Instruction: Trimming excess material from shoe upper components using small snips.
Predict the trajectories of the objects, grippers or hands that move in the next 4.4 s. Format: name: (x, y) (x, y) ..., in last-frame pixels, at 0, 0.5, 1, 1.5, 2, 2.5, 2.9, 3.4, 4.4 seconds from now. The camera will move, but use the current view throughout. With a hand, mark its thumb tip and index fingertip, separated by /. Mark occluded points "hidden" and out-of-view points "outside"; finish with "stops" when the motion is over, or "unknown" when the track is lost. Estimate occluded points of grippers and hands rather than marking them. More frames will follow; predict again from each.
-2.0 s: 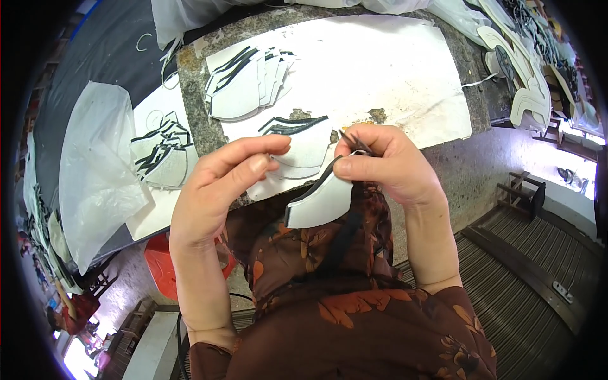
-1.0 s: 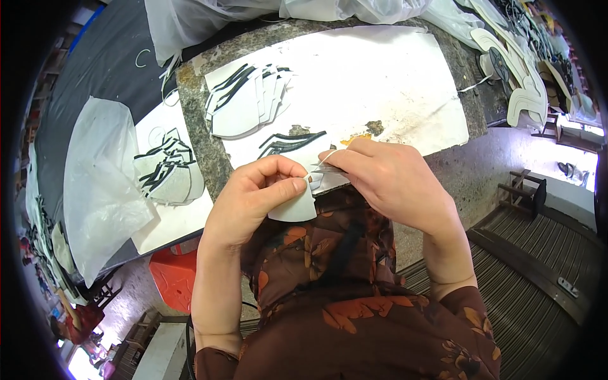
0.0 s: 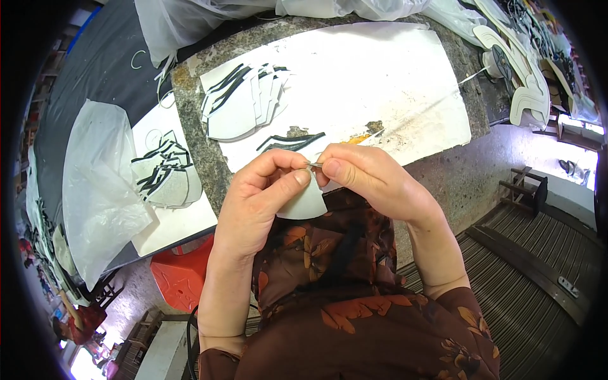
small black thread snips: (316, 165) (344, 164) (319, 202) (332, 195) (321, 165) (319, 153) (313, 146) (317, 156) (302, 158)
white shoe upper piece with black edge: (304, 201) (248, 135) (239, 118) stops
white shoe upper piece with black edge: (308, 150) (308, 150) (308, 150) (308, 150) (289, 166) (294, 174) (298, 172) (292, 169) (295, 177)
thin white tape strip: (418, 113) (417, 110) (412, 122) (404, 133) (401, 120) (413, 107) (411, 107) (406, 103) (402, 102)
left hand: (303, 173)/(305, 166) (247, 109)/(244, 93) (305, 168)/(306, 158) (295, 207)/(293, 203) (290, 201)/(293, 181) (293, 202)/(296, 186) (295, 200)/(296, 184) (294, 198)/(296, 180) (292, 192)/(291, 182)
right hand: (325, 164)/(321, 178) (325, 174)/(323, 176) (320, 209)/(315, 196) (314, 206)/(314, 188) (298, 176)/(304, 175) (299, 153)/(306, 151) (302, 150)/(308, 142) (306, 165)/(308, 152) (302, 163)/(306, 155)

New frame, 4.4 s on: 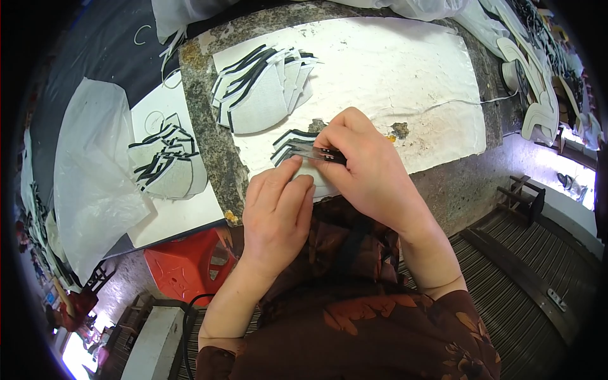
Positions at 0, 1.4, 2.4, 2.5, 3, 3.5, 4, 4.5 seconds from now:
small black thread snips: (323, 154) (338, 124) (352, 111) (352, 110) (353, 119) (378, 110) (397, 140) (397, 154)
white shoe upper piece with black edge: (313, 173) (327, 163) (334, 163) (334, 162) (334, 161) (326, 166) (341, 205) (335, 210)
white shoe upper piece with black edge: hidden hidden hidden hidden hidden hidden (331, 232) (312, 237)
thin white tape strip: (433, 107) (435, 94) (444, 88) (445, 88) (446, 95) (459, 105) (475, 115) (472, 115)
left hand: (308, 189)/(309, 179) (308, 186)/(314, 155) (302, 185)/(321, 146) (302, 184)/(323, 144) (301, 187)/(319, 143) (306, 184)/(303, 139) (334, 179)/(329, 173) (332, 180)/(335, 172)
right hand: (323, 159)/(327, 151) (337, 130)/(348, 122) (342, 120)/(358, 120) (341, 119)/(358, 118) (344, 124)/(355, 119) (347, 139)/(358, 124) (370, 170)/(360, 136) (369, 167)/(368, 152)

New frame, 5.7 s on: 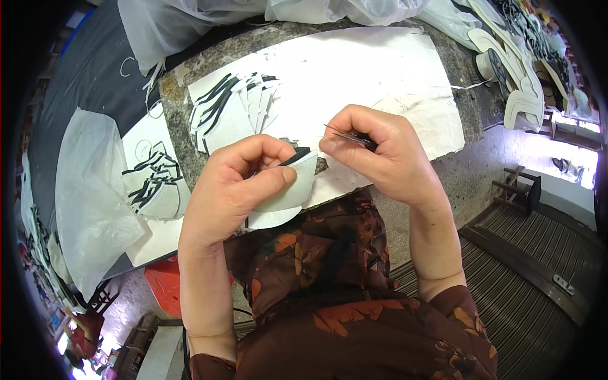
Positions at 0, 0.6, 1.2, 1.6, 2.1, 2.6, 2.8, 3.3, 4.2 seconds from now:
small black thread snips: (353, 138) (350, 131) (342, 126) (342, 136) (307, 147) (297, 139) (301, 134) (324, 145) (332, 128)
white shoe upper piece with black edge: (290, 190) (294, 187) (295, 186) (266, 191) (268, 193) (276, 190) (277, 189) (277, 167) (286, 193)
white shoe upper piece with black edge: (275, 218) (281, 212) (295, 203) (265, 217) (273, 218) (282, 214) (283, 214) (286, 196) hidden
thin white tape strip: (427, 98) (429, 100) (426, 102) (428, 101) (426, 91) (420, 90) (420, 91) (414, 98) (418, 87)
left hand: (292, 172)/(294, 162) (289, 173)/(290, 159) (300, 167)/(297, 161) (276, 159)/(276, 158) (276, 161)/(285, 148) (284, 158)/(294, 142) (284, 158)/(293, 144) (266, 134)/(266, 113) (292, 159)/(282, 103)
right hand: (327, 147)/(332, 144) (317, 143)/(316, 150) (306, 147)/(306, 150) (316, 146)/(301, 131) (307, 157)/(298, 144) (307, 129)/(305, 162) (312, 125)/(305, 159) (296, 182)/(299, 161) (302, 147)/(299, 143)

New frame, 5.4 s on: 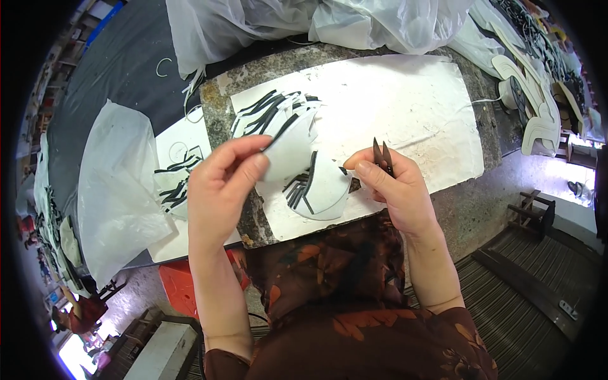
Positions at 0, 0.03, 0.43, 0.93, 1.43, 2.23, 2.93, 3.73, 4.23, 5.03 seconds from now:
small black thread snips: (383, 159) (382, 160) (380, 167) (365, 167) (350, 233) (355, 236) (333, 152) (369, 152) (351, 191) (345, 184)
white shoe upper piece with black edge: (289, 152) (284, 146) (277, 133) (265, 133) stops
white shoe upper piece with black edge: (326, 186) (326, 186) (326, 186) (327, 183) (333, 186) (333, 186) (328, 191) (343, 202) (331, 206) (329, 204)
thin white tape strip: (447, 115) (447, 115) (435, 132) (449, 124) (430, 158) (417, 163) (476, 114) (404, 114) (397, 131) (398, 130)
left hand: (266, 164)/(267, 141) (255, 154)/(256, 134) (285, 162)/(275, 97) (319, 207)/(308, 173) (325, 202)/(331, 180) (312, 240)/(306, 228) (313, 220)/(315, 183) (322, 224)/(335, 212) (321, 222)/(327, 208) (320, 219)/(326, 209)
right hand: (357, 165)/(350, 170) (358, 165)/(350, 169) (357, 173)/(349, 173) (346, 172)/(345, 162) (347, 238)/(340, 226) (332, 235)/(333, 229) (330, 158)/(332, 153) (350, 162)/(351, 163) (339, 197)/(345, 194) (340, 189)/(347, 188)

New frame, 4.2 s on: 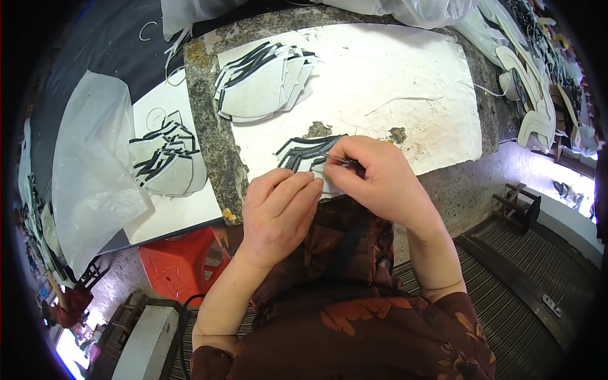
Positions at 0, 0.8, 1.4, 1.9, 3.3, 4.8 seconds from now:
small black thread snips: (346, 162) (339, 155) (341, 156) (352, 144) (370, 126) (384, 141)
white shoe upper piece with black edge: (326, 178) (323, 176) (328, 178) (338, 173) (352, 165) (324, 210)
thin white tape strip: (404, 99) (404, 97) (406, 96) (414, 93) (428, 90) (480, 101)
left hand: (311, 197)/(319, 180) (310, 194)/(318, 182) (311, 192)/(316, 182) (312, 190)/(326, 164) (318, 196)/(342, 158) (320, 166)/(320, 166)
right hand: (333, 169)/(338, 166) (334, 160)/(341, 160) (336, 161)/(342, 159) (347, 150)/(356, 149) (362, 134)/(371, 131) (368, 141)/(356, 133)

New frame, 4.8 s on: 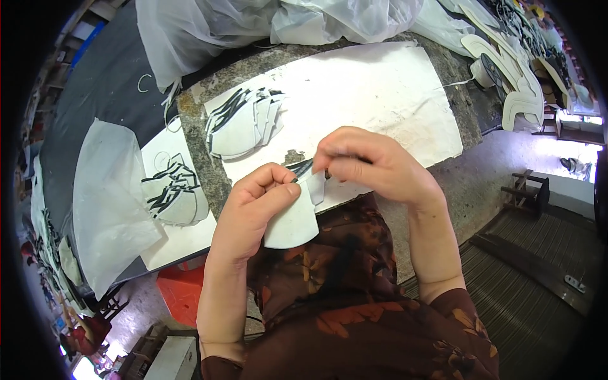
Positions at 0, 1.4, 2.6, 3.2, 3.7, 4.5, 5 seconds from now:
small black thread snips: (346, 157) (300, 158) (310, 132) (330, 148) (334, 155) (273, 101) (337, 109)
white shoe upper piece with black edge: (293, 221) (299, 207) (293, 209) (302, 234) (304, 207) (245, 138) (252, 130)
thin white tape strip: (423, 99) (430, 98) (421, 106) (424, 116) (431, 100) (447, 62) (427, 87)
left hand: (294, 187)/(295, 187) (285, 175)/(287, 163) (279, 175)/(281, 162) (302, 212)/(309, 200) (294, 199)/(289, 180) (221, 148)/(205, 128) (227, 189)/(221, 172)
right hand: (330, 160)/(321, 154) (308, 148)/(303, 171) (311, 138)/(305, 155) (320, 173)/(318, 176) (302, 174)/(309, 176) (253, 112)/(265, 101) (319, 112)/(317, 110)

